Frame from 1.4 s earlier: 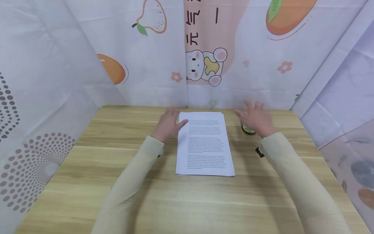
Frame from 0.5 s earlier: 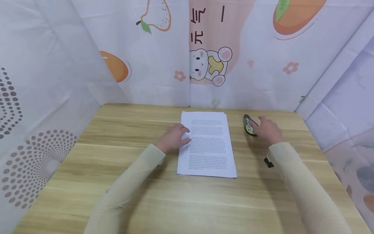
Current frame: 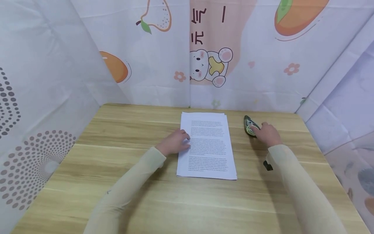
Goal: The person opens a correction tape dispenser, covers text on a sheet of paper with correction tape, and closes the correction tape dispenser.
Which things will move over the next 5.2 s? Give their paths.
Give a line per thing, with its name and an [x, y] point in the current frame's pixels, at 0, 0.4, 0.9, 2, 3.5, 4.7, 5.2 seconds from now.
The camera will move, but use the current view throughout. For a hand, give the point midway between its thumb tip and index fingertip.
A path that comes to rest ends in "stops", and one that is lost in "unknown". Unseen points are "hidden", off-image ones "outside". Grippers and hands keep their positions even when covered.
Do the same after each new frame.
green and black correction tape dispenser: [251, 127] [250, 127] [250, 127] [252, 126] [222, 134] [216, 136] [215, 136]
small dark dispenser cap: [247, 118] [246, 118] [245, 117] [243, 119] [205, 133] [198, 137] [198, 136]
left hand: [188, 144] [188, 146] [188, 146] [188, 146] [204, 135] [202, 139] [201, 139]
right hand: [259, 126] [257, 130] [254, 131] [256, 123] [221, 133] [214, 136] [215, 137]

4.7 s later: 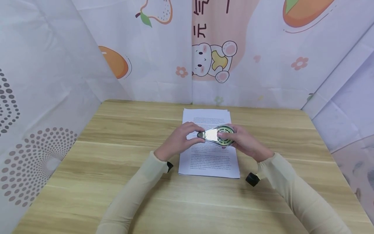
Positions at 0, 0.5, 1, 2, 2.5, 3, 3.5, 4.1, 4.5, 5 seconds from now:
green and black correction tape dispenser: [219, 135] [218, 136] [219, 136] [224, 134] [229, 133] [232, 134] [234, 135] stops
small dark dispenser cap: [200, 135] [201, 135] [200, 136] [193, 133] [181, 132] [157, 135] [143, 140] [141, 141] [141, 140] hidden
left hand: [204, 138] [203, 137] [203, 139] [195, 135] [182, 134] [158, 136] [143, 141] [142, 141] [142, 139] [154, 134]
right hand: [216, 134] [217, 135] [217, 134] [223, 132] [226, 130] [231, 131] [233, 131] stops

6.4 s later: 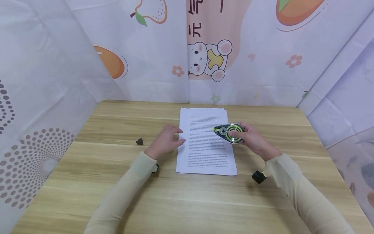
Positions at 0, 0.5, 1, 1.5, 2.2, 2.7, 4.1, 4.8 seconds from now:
green and black correction tape dispenser: [230, 133] [229, 133] [229, 133] [230, 133] [229, 133] [229, 133] [221, 129] [214, 129]
left hand: [182, 137] [185, 140] [189, 141] [190, 142] [190, 146] [190, 148] unknown
right hand: [228, 131] [228, 131] [228, 130] [229, 131] [229, 131] [228, 131] [219, 127] [213, 128]

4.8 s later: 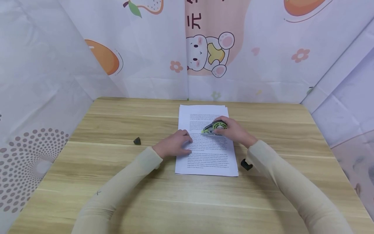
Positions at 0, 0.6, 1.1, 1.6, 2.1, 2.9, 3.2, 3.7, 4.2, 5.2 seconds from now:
green and black correction tape dispenser: [215, 128] [213, 128] [210, 128] [208, 127] [207, 127] [209, 126] [211, 127] [216, 127] [222, 127] [224, 129]
right hand: [213, 127] [210, 127] [207, 128] [205, 128] [205, 127] [207, 128] [209, 128] [215, 129] [221, 129] [223, 130]

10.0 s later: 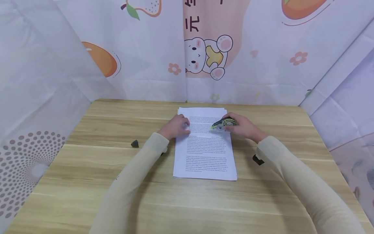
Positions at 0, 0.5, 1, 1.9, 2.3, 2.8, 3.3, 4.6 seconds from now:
green and black correction tape dispenser: [224, 124] [223, 122] [220, 122] [215, 122] [214, 122] [212, 122] [211, 123] [208, 121]
right hand: [223, 124] [221, 123] [219, 122] [213, 122] [212, 122] [210, 122] [209, 123] [207, 122]

